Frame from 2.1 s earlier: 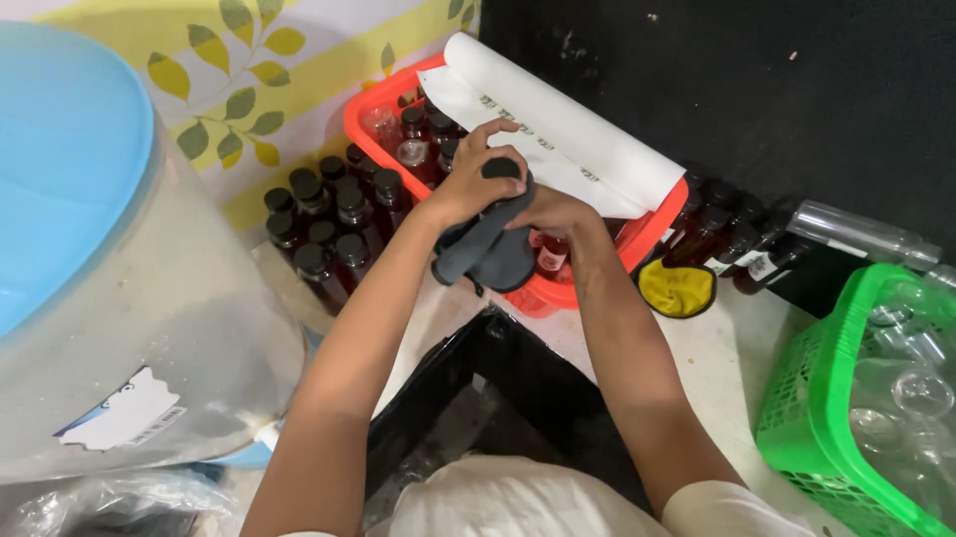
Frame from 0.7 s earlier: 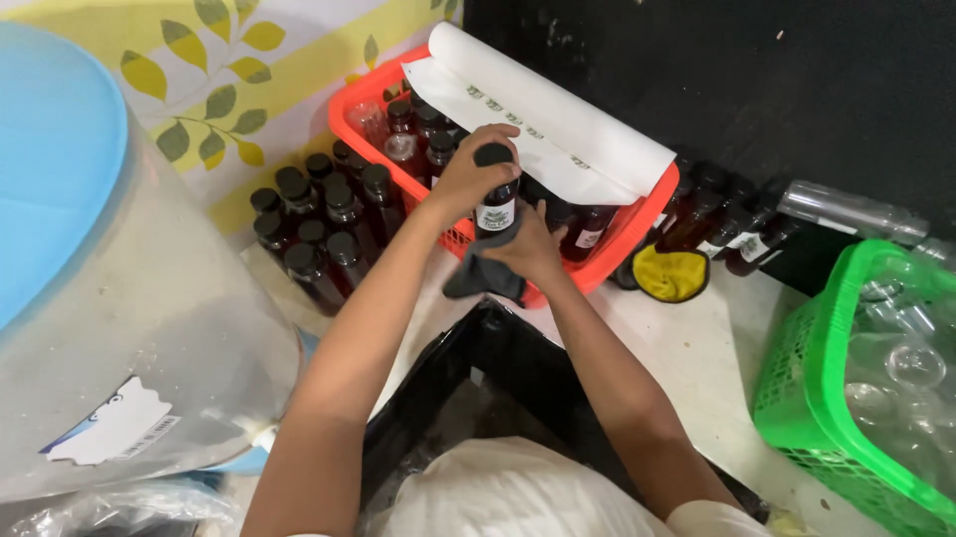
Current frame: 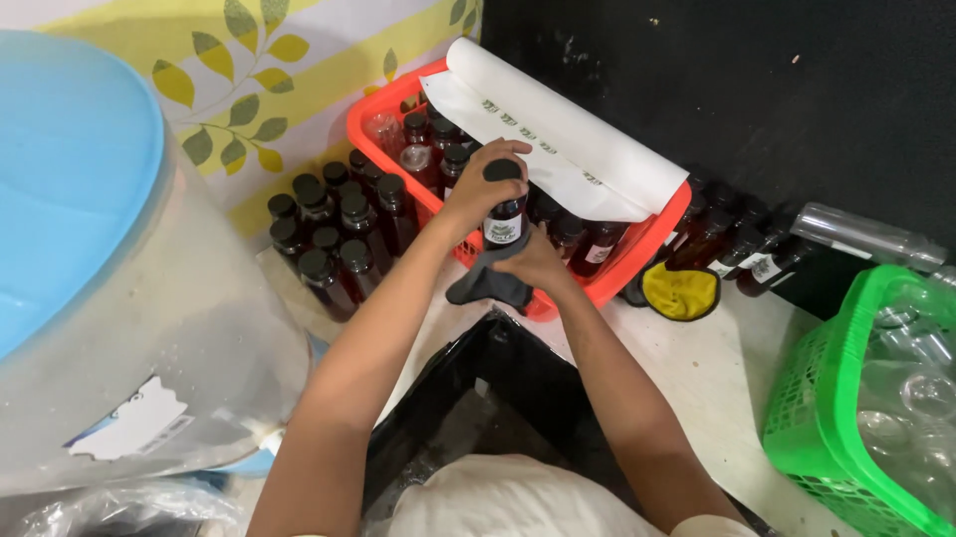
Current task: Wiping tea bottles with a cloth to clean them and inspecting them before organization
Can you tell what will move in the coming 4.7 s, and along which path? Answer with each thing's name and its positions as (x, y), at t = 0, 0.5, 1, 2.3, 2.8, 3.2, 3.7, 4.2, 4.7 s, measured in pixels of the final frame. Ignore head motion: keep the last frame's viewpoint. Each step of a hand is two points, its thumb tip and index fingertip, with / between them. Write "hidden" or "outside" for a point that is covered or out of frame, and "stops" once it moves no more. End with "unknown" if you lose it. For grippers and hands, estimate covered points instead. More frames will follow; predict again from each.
dark grey cloth: (491, 280) (492, 260) (490, 276) (497, 257) (495, 270) (496, 261) (492, 272) (492, 278) (493, 266)
labeled tea bottle with black cap: (503, 209) (506, 191) (506, 208) (509, 185) (509, 202) (506, 193) (508, 202) (504, 209) (508, 196)
left hand: (529, 192)/(526, 182) (529, 193)/(525, 185) (533, 191)/(531, 185) (533, 189)/(533, 182) (531, 186)/(531, 154) (529, 194)/(529, 185) (533, 186)/(530, 180) (534, 191)/(529, 184) (534, 179)/(530, 176)
right hand: (487, 264)/(512, 222) (472, 221)/(506, 164) (475, 260)/(511, 218) (476, 230)/(503, 180) (490, 252)/(521, 202) (476, 242)/(494, 199) (493, 258)/(517, 211) (483, 262)/(495, 223) (487, 245)/(513, 196)

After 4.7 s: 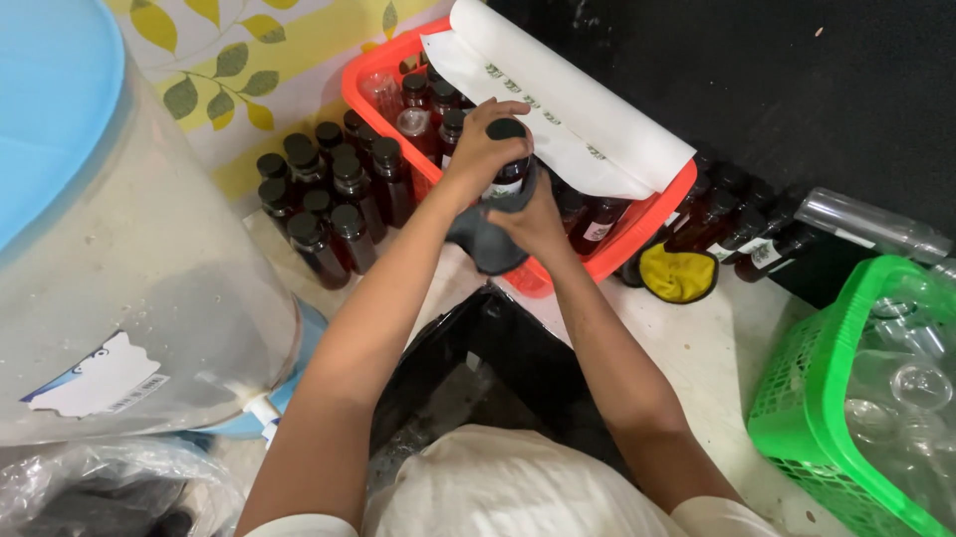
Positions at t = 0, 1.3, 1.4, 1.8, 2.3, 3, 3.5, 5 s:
left hand: (534, 148)/(530, 144) (539, 155)/(538, 139) (539, 151)/(539, 123) (534, 156)/(537, 135) (525, 154)/(525, 148) (533, 160)/(528, 151) (539, 156)/(536, 148) (527, 159)/(524, 152)
right hand: (482, 217)/(512, 166) (481, 218)/(533, 167) (470, 229)/(518, 175) (473, 212)/(521, 146) (476, 238)/(479, 200) (477, 196)/(513, 129) (466, 202)/(491, 166) (476, 235)/(528, 177)

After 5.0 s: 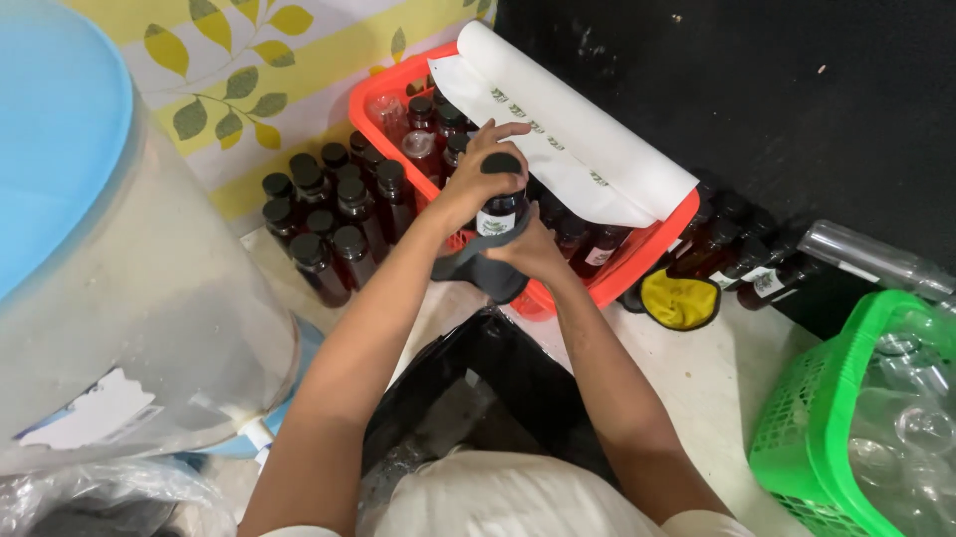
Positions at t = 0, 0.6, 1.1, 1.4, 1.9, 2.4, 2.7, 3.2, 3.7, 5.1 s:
left hand: (528, 186)/(526, 179) (534, 201)/(533, 185) (530, 189)/(530, 193) (532, 188)/(536, 187) (535, 189)/(537, 183) (539, 185)/(537, 178) (536, 183)/(532, 177) (537, 187)/(532, 173) (541, 185)/(537, 148) (517, 165)/(502, 127)
right hand: (477, 257)/(531, 201) (465, 231)/(495, 167) (483, 253)/(528, 189) (483, 234)/(517, 163) (469, 255)/(524, 194) (477, 244)/(523, 191) (472, 265)/(518, 213) (472, 243)/(517, 196) (473, 230)/(519, 179) (508, 270)/(507, 258)

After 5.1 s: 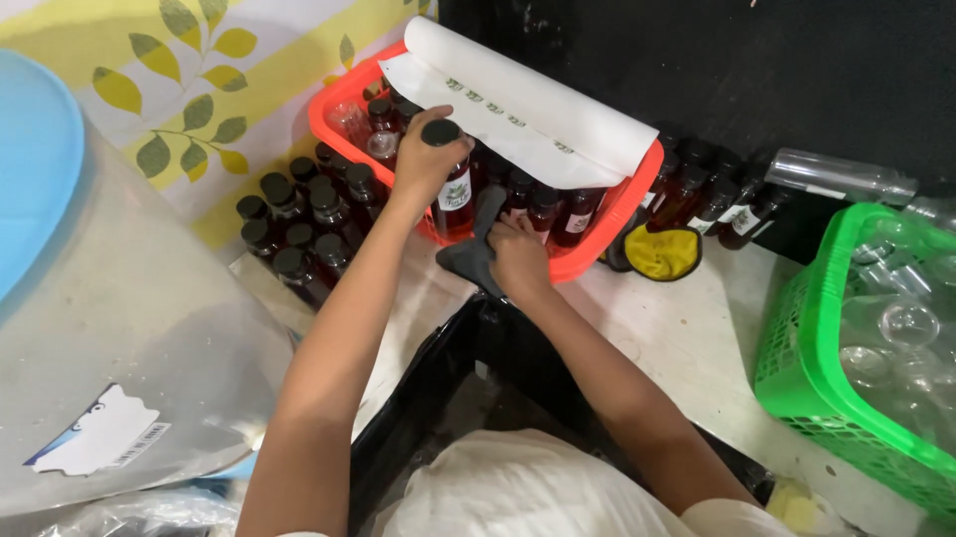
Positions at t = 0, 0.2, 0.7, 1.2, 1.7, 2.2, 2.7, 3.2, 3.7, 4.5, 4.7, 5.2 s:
dark grey cloth: (474, 252) (494, 284) (511, 309) (515, 306) (517, 307) (508, 296) (506, 298) (512, 298) (504, 292) (554, 223) (572, 233) (621, 272)
labeled tea bottle with black cap: (451, 179) (464, 167) (582, 213) (576, 227) (570, 232) (562, 225) stops
unlabeled tea bottle with black cap: (338, 264) (338, 264) (338, 264) (338, 264) (338, 264) (338, 264) (338, 264) (338, 264) (331, 272) (394, 213) (426, 202) (475, 195)
left hand: (476, 146)/(456, 112) (488, 129)/(465, 107) (612, 202)/(595, 180) (594, 224)/(596, 198) (584, 233)/(587, 203) (549, 194)/(546, 189) (534, 204)/(535, 194) (372, 226)/(370, 210) (354, 258)/(336, 237) (393, 174)/(351, 149) (439, 165)/(395, 125) (512, 180)/(471, 136)
right hand: (489, 251)/(486, 241) (524, 288)/(510, 286) (520, 304)/(514, 302) (522, 303)/(517, 302) (522, 301)/(520, 304) (525, 305)/(518, 304) (525, 305)/(516, 302) (525, 287)/(503, 275) (525, 270)/(499, 248) (598, 214)/(598, 205) (620, 190)/(594, 194) (660, 235)/(663, 224)

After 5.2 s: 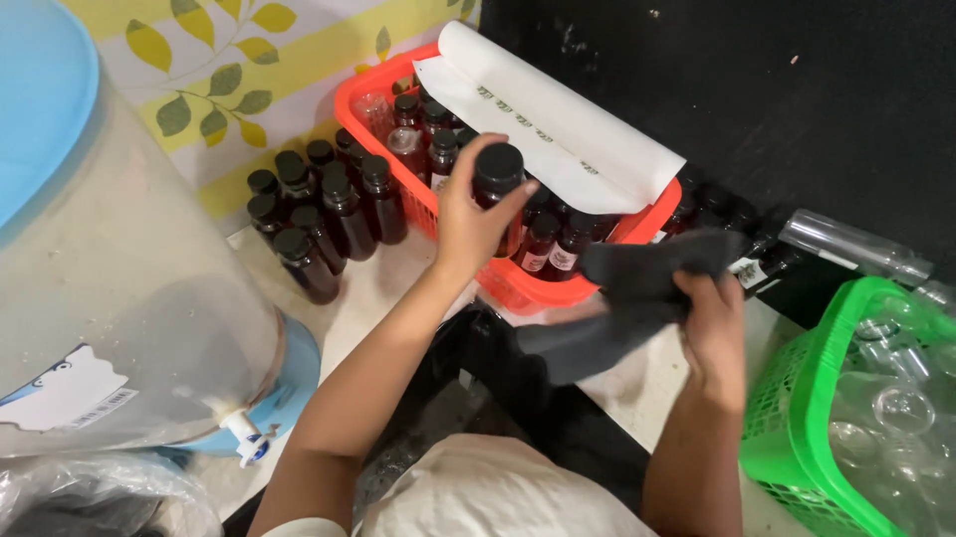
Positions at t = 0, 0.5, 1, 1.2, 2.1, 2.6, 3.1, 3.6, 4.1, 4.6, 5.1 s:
dark grey cloth: (630, 298) (583, 283) (482, 266) (487, 265) (499, 254) (485, 253) (482, 240) (477, 276) (484, 238) (481, 278) (481, 240)
unlabeled tea bottle with black cap: (499, 197) (522, 218) (507, 194) (512, 190) (522, 185) (504, 184) (504, 176) (502, 197) (504, 175) (503, 193) (501, 177)
left hand: (538, 188)/(505, 138) (555, 212)/(532, 167) (525, 193)/(525, 159) (546, 185)/(538, 174) (550, 185)/(547, 177) (529, 165)/(529, 157) stops
right hand: (676, 267)/(680, 257) (616, 228)/(633, 221) (484, 234)/(529, 165) (488, 235)/(525, 168) (490, 217)/(522, 158) (468, 229)/(488, 207) (468, 205)/(507, 148) (468, 249)/(486, 229) (465, 206)/(516, 151) (462, 242)/(483, 222) (474, 208)/(527, 151)

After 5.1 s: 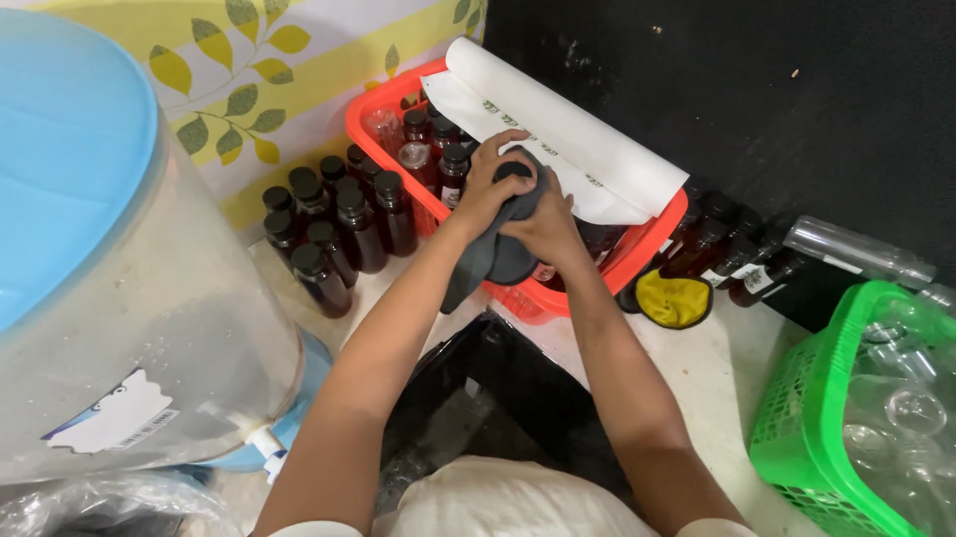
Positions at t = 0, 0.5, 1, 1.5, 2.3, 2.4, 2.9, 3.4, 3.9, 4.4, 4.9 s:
dark grey cloth: (491, 252) (483, 279) (498, 249) (490, 284) (486, 266) (484, 277) (493, 263) (490, 280) (504, 275) (500, 295) (489, 276)
unlabeled tea bottle with black cap: (512, 191) (511, 207) (511, 189) (506, 209) (511, 201) (512, 205) (514, 193) (517, 209) (529, 202) (529, 219) (512, 209)
left hand: (535, 184)/(536, 177) (536, 182)/(537, 177) (534, 185)/(535, 178) (532, 191)/(531, 182) (536, 194)/(531, 182) (537, 195)/(531, 182) (540, 187)/(535, 179) (548, 187)/(535, 175) (558, 208)/(545, 182) (559, 207)/(547, 192) (544, 219)/(535, 200)
right hand: (485, 221)/(534, 165) (478, 255)/(489, 236) (461, 216)/(505, 164) (478, 258)/(487, 237) (479, 243)/(501, 202) (476, 256)/(495, 222) (479, 226)/(539, 167) (478, 256)/(500, 218) (499, 253)/(521, 190) (480, 270)/(506, 217) (474, 259)/(510, 202)

